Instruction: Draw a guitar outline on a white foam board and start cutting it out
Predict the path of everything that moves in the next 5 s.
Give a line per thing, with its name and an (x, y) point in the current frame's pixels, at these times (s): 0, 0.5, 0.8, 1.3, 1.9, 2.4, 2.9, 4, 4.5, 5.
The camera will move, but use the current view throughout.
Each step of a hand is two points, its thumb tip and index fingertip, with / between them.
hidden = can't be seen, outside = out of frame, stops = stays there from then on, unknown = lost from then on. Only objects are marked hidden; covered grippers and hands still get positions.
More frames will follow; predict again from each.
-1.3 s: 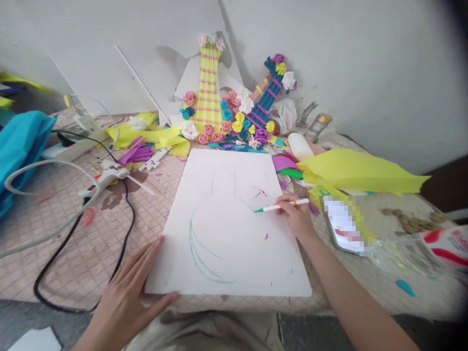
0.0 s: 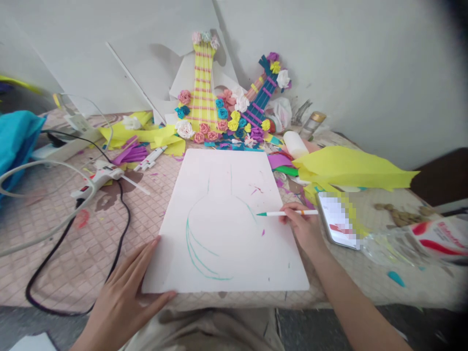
white marker with green tip: (287, 214) (279, 208) (285, 213) (285, 215) (291, 229) (299, 253) (298, 259) (277, 304) (273, 308) (257, 313)
right hand: (284, 209)/(283, 211) (277, 205)/(276, 209) (282, 209)/(282, 214) (282, 212)/(281, 216) (288, 226)/(286, 229) (295, 249)/(293, 251) (294, 254)/(291, 255) (274, 298)/(267, 301) (273, 306)/(266, 305) (255, 312)/(249, 310)

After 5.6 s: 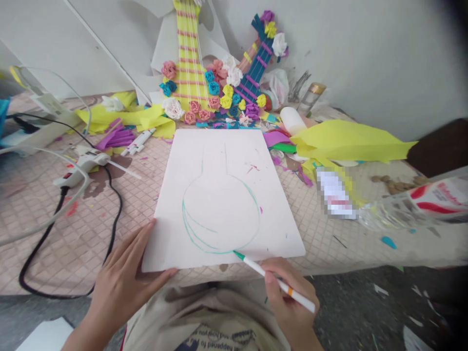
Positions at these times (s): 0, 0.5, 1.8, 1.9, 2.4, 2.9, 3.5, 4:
white marker with green tip: (273, 279) (290, 272) (290, 206) (290, 207) (295, 222) (297, 232) (312, 197) (323, 190)
left hand: (173, 267)/(153, 224) (173, 268)/(153, 224) (173, 269)/(152, 224) (173, 269)/(152, 223) (172, 268)/(152, 224) (172, 267)/(152, 224) (146, 258)/(142, 233) (105, 227)/(101, 225)
right hand: (269, 275)/(264, 274) (287, 268)/(282, 266) (285, 202)/(283, 205) (286, 204)/(284, 207) (290, 217)/(288, 221) (292, 225)/(290, 230) (315, 194)/(306, 196) (325, 188)/(318, 187)

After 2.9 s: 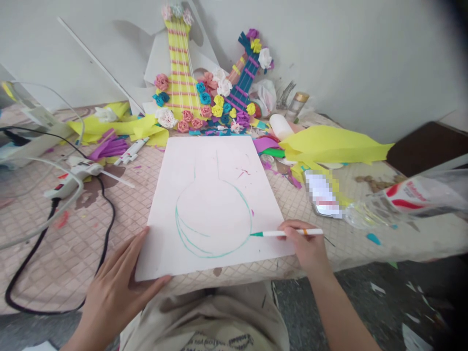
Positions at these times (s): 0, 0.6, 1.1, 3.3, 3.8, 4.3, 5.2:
white marker with green tip: (287, 233) (299, 199) (309, 192) (287, 171) (288, 193) stops
crumpled white tissue: (106, 114) (106, 114) (106, 114) (106, 114) (106, 111) (105, 108) (239, 192)
left hand: (166, 275)/(146, 232) (139, 266)/(136, 242) (98, 237)/(94, 235) unknown
right hand: (282, 227)/(280, 232) (301, 196)/(294, 198) (310, 190)/(304, 189) (283, 184)/(277, 190) (292, 208)/(291, 214) (310, 213)/(310, 214) (253, 202)/(248, 179)

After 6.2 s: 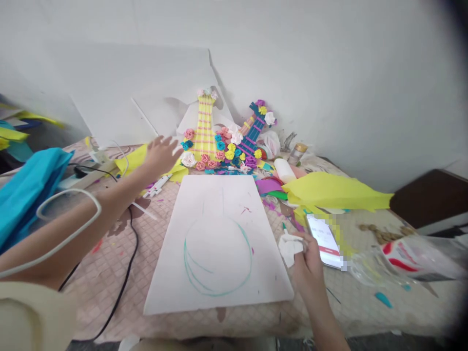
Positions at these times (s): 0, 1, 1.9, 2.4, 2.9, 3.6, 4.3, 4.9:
crumpled white tissue: (290, 249) (238, 224) (241, 227) (247, 235) (253, 245) (243, 222) (251, 244) (258, 272)
left hand: (182, 151)/(183, 148) (168, 306)/(168, 261) (168, 309)/(168, 264) (168, 309)/(168, 263) (169, 309)/(169, 263) (169, 307)/(168, 263) stops
right hand: (294, 244)/(290, 234) (247, 226)/(238, 230) (250, 226)/(240, 233) (256, 233)/(245, 241) (262, 241)/(250, 250) (251, 224)/(242, 231) (260, 242)/(249, 250) (268, 272)/(255, 278)

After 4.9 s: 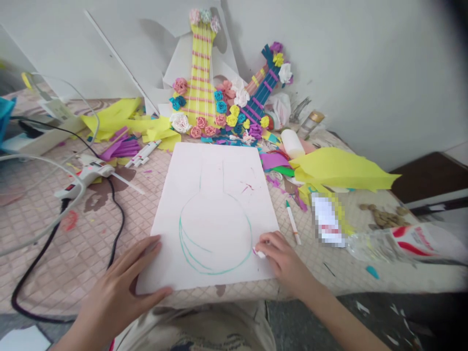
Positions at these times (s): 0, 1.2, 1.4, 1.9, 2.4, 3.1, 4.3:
crumpled white tissue: (260, 253) (196, 243) (212, 265) (196, 251) (191, 243) (185, 238) (194, 246)
right hand: (270, 251)/(256, 256) (195, 241)/(195, 250) (208, 256)/(209, 267) (199, 241)/(194, 251) (194, 234)/(189, 244) (189, 228)/(183, 237) (199, 241)/(197, 251)

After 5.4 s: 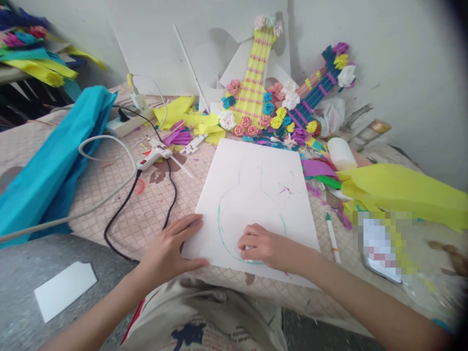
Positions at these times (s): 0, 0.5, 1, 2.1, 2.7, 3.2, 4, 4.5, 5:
crumpled white tissue: (248, 258) (252, 248) (224, 224) (223, 209) (224, 205) (225, 227) (231, 232) (264, 257) (285, 243)
right hand: (248, 248)/(246, 262) (256, 240)/(250, 254) (229, 220)/(226, 228) (229, 207)/(223, 213) (230, 205)/(222, 209) (228, 220)/(222, 227) (234, 228)/(228, 237) (269, 251)/(262, 267) (281, 242)/(275, 248)

